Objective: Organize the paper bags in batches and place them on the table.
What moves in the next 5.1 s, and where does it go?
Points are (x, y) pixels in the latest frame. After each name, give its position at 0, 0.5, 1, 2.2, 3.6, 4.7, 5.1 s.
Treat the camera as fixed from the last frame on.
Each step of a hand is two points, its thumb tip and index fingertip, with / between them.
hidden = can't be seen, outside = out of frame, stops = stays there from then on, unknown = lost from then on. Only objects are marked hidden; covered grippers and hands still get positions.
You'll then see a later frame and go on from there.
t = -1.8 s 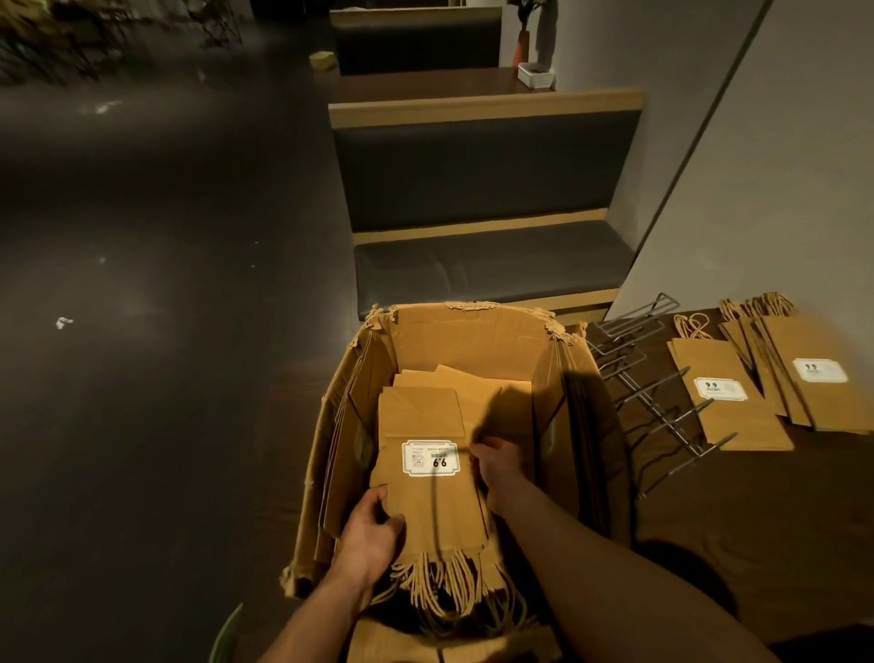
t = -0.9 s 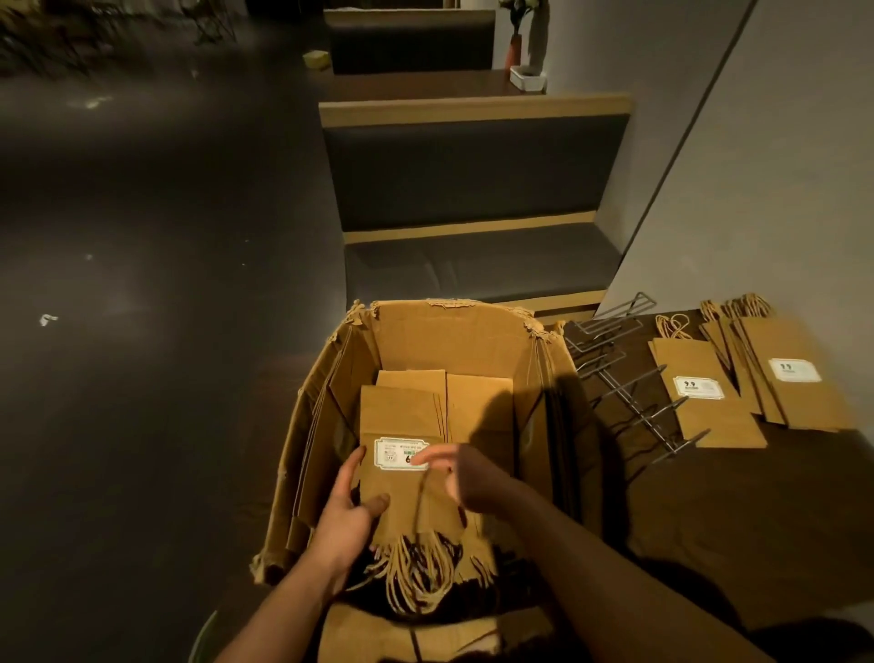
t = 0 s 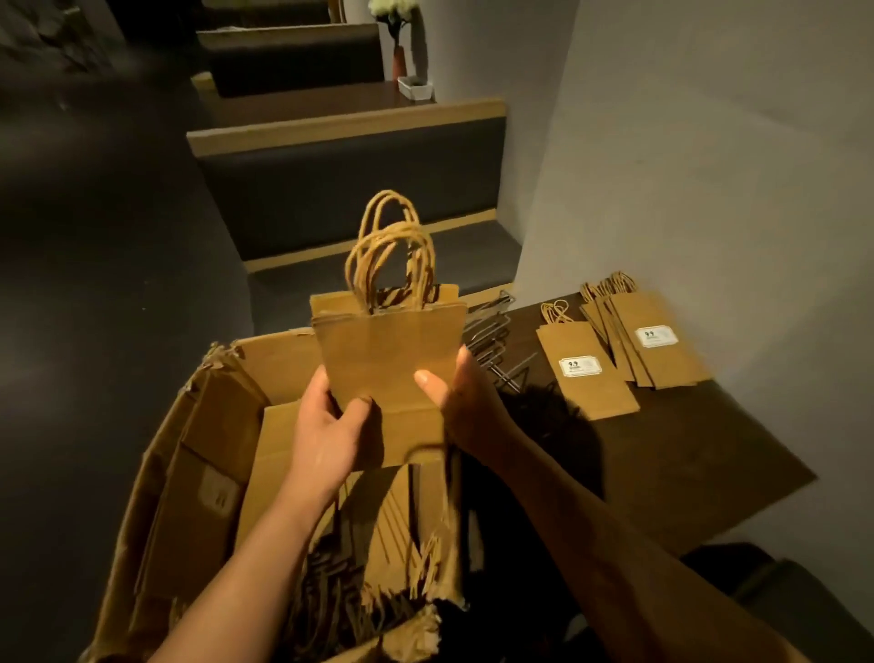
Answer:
batch of brown paper bags: (391, 380) (519, 316) (608, 395) (563, 408) (571, 400) (572, 429) (591, 371)
left hand: (369, 390)/(367, 355) (552, 302)/(560, 275) (640, 388)/(651, 362) (588, 357)/(600, 358) (623, 382)/(616, 368) (621, 398)/(605, 385) (599, 295)/(564, 285)
right hand: (425, 372)/(422, 358) (592, 295)/(594, 279) (682, 379)/(682, 368) (632, 354)/(627, 352) (643, 361)/(638, 347) (634, 408)/(626, 385) (668, 305)/(660, 307)

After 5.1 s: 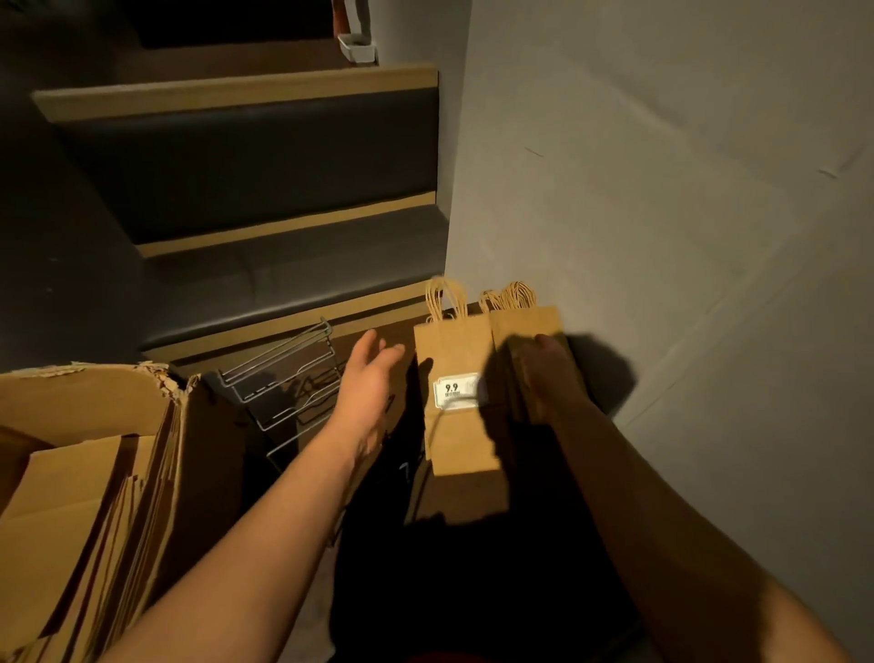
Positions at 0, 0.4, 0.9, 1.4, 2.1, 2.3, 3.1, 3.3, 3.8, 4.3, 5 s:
batch of brown paper bags: (57, 533) (57, 533) (57, 533) (25, 551) outside outside outside outside outside outside outside
left hand: (399, 343)/(374, 322) (319, 362)/(311, 339) outside outside outside outside outside outside outside outside outside
right hand: (511, 347)/(506, 347) (373, 360)/(359, 345) outside (24, 616)/(71, 572) (18, 615)/(50, 574) (4, 617)/(11, 583) outside outside (20, 633)/(35, 596) outside outside

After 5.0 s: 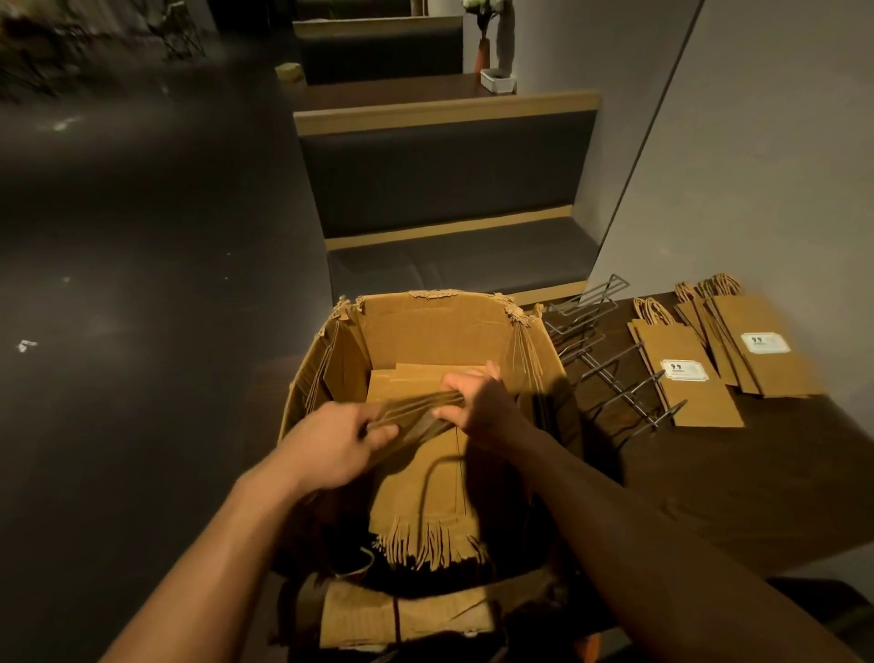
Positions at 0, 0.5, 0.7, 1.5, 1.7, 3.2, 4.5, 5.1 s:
batch of brown paper bags: (414, 417) (421, 431) (419, 429) (548, 368) (593, 356) (631, 417) (638, 459) (640, 446)
left hand: (400, 421)/(400, 432) (418, 462)/(402, 412) (418, 454)/(413, 436) (598, 326)/(611, 327) (665, 313)/(672, 321) (676, 358)/(693, 364) (716, 426)/(713, 406) (721, 435)/(712, 409)
right hand: (435, 408)/(442, 403) (446, 451)/(447, 426) (440, 446)/(441, 423) (637, 363)/(629, 359) (706, 324)/(723, 326) (766, 362)/(760, 366) (739, 417)/(720, 400) (743, 407)/(727, 390)

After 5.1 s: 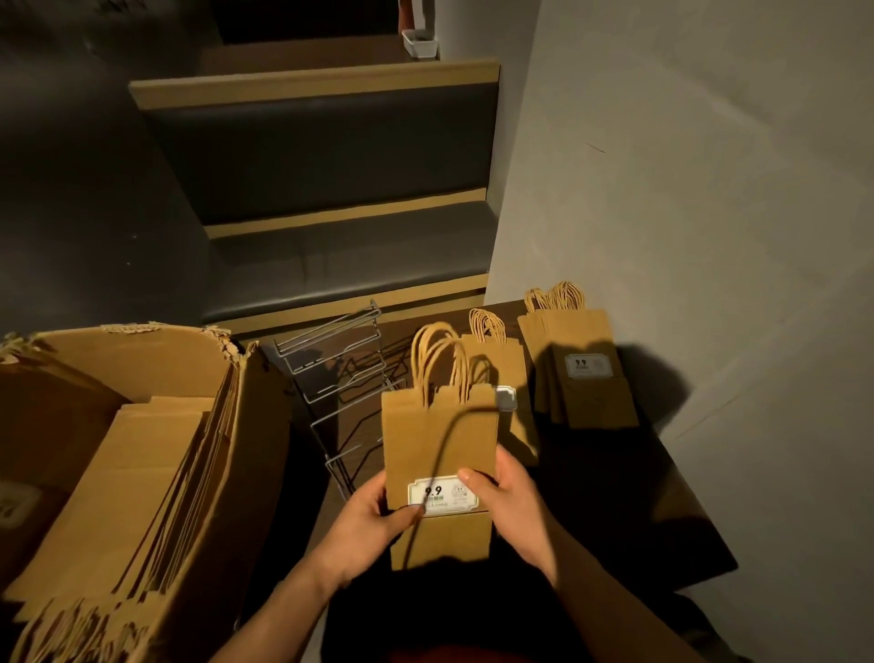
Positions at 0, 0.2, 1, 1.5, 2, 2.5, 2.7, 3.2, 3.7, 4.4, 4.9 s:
batch of brown paper bags: (440, 481) (449, 478) (506, 398) stops
batch of brown paper bags: (109, 503) (109, 503) (109, 503) (109, 503) (89, 497) (64, 507) (58, 509) (43, 493) outside (24, 494) (2, 497)
left hand: (421, 508)/(424, 474) (428, 497)/(429, 455) (371, 347)/(366, 334) (56, 461)/(58, 436) (98, 578)/(87, 520) (54, 548)/(66, 513) (22, 549)/(51, 517) (12, 549)/(33, 518) outside (20, 580)/(39, 525) outside
right hand: (457, 473)/(458, 446) (463, 477)/(482, 428) (400, 357)/(405, 325) (62, 452)/(81, 426) (103, 530)/(135, 495) (74, 564)/(90, 519) (67, 562)/(108, 526) (34, 573)/(57, 548) (106, 529)/(100, 521) (139, 539)/(159, 512) (145, 537)/(159, 511)

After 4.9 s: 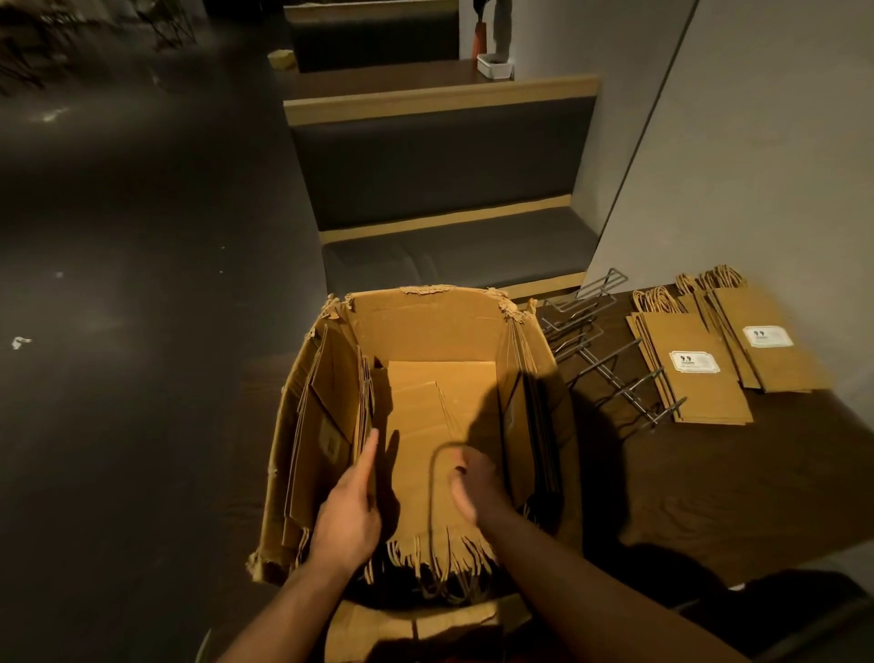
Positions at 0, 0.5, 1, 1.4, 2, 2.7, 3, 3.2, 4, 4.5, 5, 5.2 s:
batch of brown paper bags: (367, 424) (378, 432) (426, 427) (435, 392) (472, 381) (700, 366) (749, 389) (762, 393) (758, 395) (746, 390) (748, 405) (747, 409)
left hand: (370, 502)/(376, 430) (410, 484)/(384, 440) (402, 463)/(410, 432) (394, 403)/(390, 368) (468, 397)/(471, 369) (703, 329)/(703, 325) (726, 352)/(736, 355) (707, 365)/(709, 364) (701, 358)/(703, 363) (684, 358)/(687, 361) (715, 366)/(709, 365) (728, 373)/(715, 370)
right hand: (455, 468)/(451, 450) (418, 483)/(391, 463) (418, 431)/(410, 427) (450, 397)/(449, 383) (495, 369)/(500, 355) (727, 334)/(727, 324) (796, 343)/(784, 352) (827, 355)/(817, 360) (796, 367)/(783, 359) (812, 353)/(804, 356) (787, 376)/(762, 372) (776, 380)/(755, 371)

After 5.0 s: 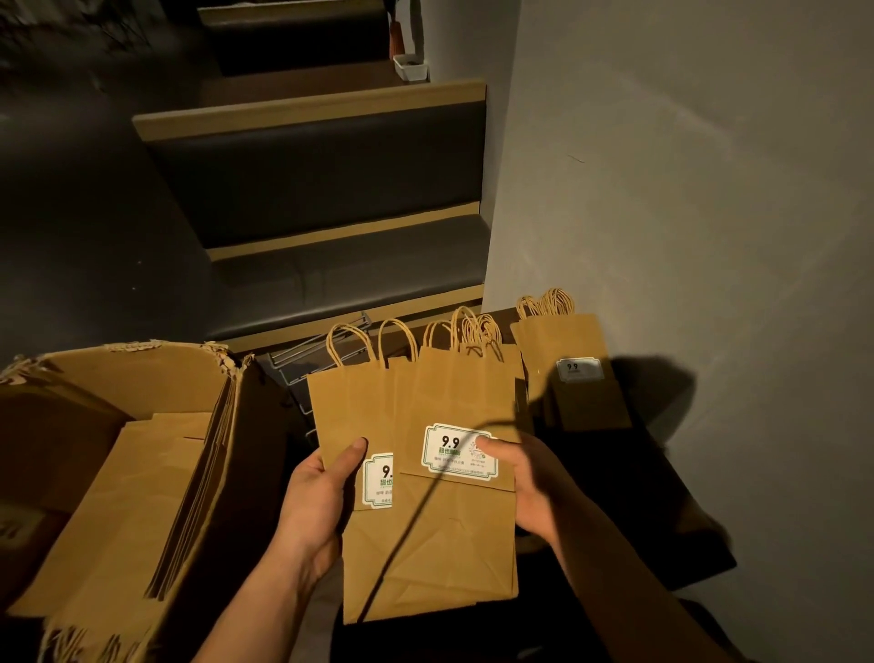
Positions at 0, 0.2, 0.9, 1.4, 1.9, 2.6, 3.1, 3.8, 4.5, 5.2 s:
batch of brown paper bags: (426, 481) (427, 485) (425, 492) (434, 488) (438, 522) (442, 514) (444, 538) (436, 537) (480, 460) (487, 398)
left hand: (367, 444)/(375, 439) (382, 452)/(385, 444) (409, 456)/(418, 447) (420, 504)/(421, 480) (424, 532)/(432, 511) (389, 561)/(407, 535) (374, 558)/(391, 533) (361, 559)/(369, 541) (465, 493)/(467, 456) (357, 430)/(370, 415)
right hand: (472, 447)/(461, 438) (463, 450)/(457, 436) (441, 457)/(441, 437) (453, 492)/(449, 471) (454, 530)/(447, 502) (465, 526)/(464, 503) (515, 516)/(524, 494) (514, 531)/(512, 508) (497, 452)/(496, 421) (441, 385)/(449, 361)

